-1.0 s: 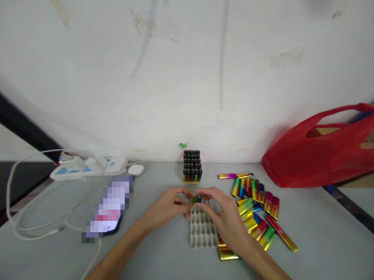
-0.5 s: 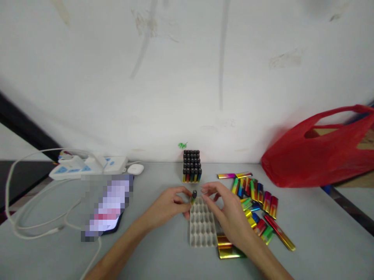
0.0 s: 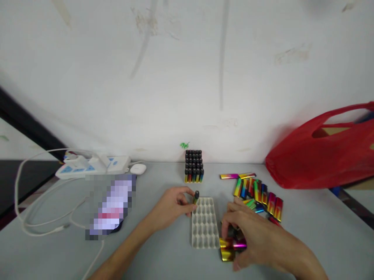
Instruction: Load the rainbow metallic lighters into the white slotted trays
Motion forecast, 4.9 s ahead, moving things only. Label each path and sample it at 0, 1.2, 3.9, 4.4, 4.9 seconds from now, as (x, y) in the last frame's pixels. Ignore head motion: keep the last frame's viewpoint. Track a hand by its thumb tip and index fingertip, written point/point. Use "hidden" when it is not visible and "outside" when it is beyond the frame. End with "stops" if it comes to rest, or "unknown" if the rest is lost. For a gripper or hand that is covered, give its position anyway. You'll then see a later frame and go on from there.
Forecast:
green and gold metallic lighter: (230, 255) (230, 233) hidden (235, 195) (227, 192)
magenta and gold metallic lighter: (234, 244) (231, 221) stops
right hand: (232, 267)/(227, 241) (226, 222)/(230, 225) unknown

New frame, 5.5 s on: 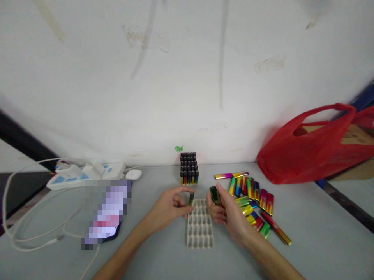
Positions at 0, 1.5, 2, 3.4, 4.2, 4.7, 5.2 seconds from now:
left hand: (195, 209)/(194, 194) (199, 208)/(193, 202) stops
right hand: (214, 183)/(210, 205) (214, 184)/(218, 210) (214, 185)/(217, 209) (208, 191)/(214, 212) (208, 189)/(212, 212) (209, 190)/(213, 213) (207, 194)/(212, 213)

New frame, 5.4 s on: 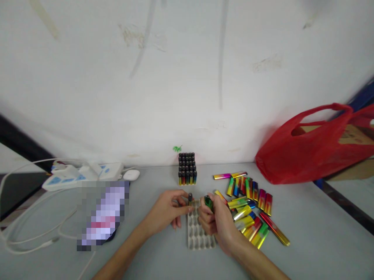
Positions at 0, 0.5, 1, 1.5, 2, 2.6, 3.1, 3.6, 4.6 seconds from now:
green and gold metallic lighter: (209, 204) (204, 202) (196, 198) stops
red and gold metallic lighter: (221, 197) hidden hidden hidden hidden hidden hidden (220, 198) (213, 191)
left hand: (198, 209)/(191, 205) (198, 208)/(191, 205) (198, 209)/(189, 207) (198, 209)/(189, 207) (198, 208)/(192, 204) (198, 207)/(197, 195) (198, 205)/(191, 207) (198, 205)/(189, 208) (198, 206)/(187, 208)
right hand: (205, 194)/(210, 213) (204, 188)/(197, 195) (197, 197)/(192, 193) (195, 197)/(191, 194) (197, 196)/(193, 191) (195, 199)/(192, 192) (211, 186)/(212, 190) (216, 194)/(222, 199) (212, 191)/(210, 186)

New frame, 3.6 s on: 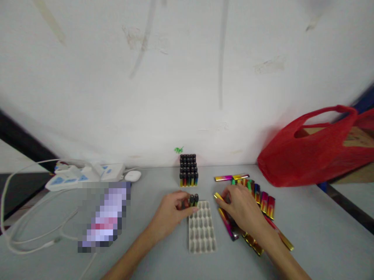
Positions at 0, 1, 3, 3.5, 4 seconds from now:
red and gold metallic lighter: (221, 201) (216, 193) hidden hidden (212, 201)
right hand: (218, 196)/(224, 201) (214, 193)/(212, 188) unknown

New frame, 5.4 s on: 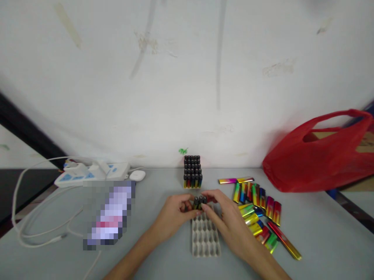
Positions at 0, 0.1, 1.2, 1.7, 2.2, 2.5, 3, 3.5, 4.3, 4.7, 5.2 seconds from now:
magenta and gold metallic lighter: hidden hidden (229, 217) (233, 199) (237, 187) (230, 189) (233, 199) (231, 200) (228, 204) (219, 207) (217, 207)
left hand: (202, 212)/(194, 214) (202, 212)/(195, 213) (202, 214)/(198, 207) (202, 213)/(197, 209) (202, 214)/(195, 211) (202, 213)/(195, 211) (204, 214)/(199, 204) (202, 212)/(197, 207) (203, 212)/(197, 207) (203, 211)/(196, 210) (204, 211)/(194, 212)
right hand: (204, 206)/(201, 198) (204, 207)/(201, 198) (221, 201)/(227, 209) (230, 182)/(234, 195) (238, 178)/(240, 187) (231, 184)/(227, 183) (222, 192)/(222, 192) (228, 183)/(221, 195) (217, 192)/(213, 197) (204, 207)/(202, 198) (203, 208)/(201, 200)

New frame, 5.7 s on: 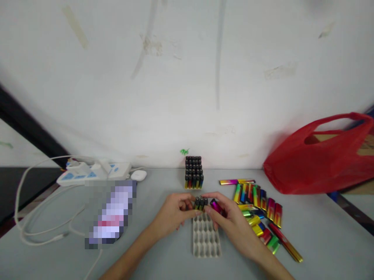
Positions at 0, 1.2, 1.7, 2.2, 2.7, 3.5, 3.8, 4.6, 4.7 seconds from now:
magenta and gold metallic lighter: (218, 208) (219, 208) (218, 208) (222, 203) (226, 204) (229, 202) (228, 203) stops
right hand: (204, 207)/(201, 200) (206, 206)/(203, 198) (206, 207)/(203, 198) (211, 202)/(209, 193) (219, 191)/(215, 202) (226, 186)/(228, 212) (224, 188)/(228, 214) (223, 189)/(226, 216) (223, 189)/(225, 216)

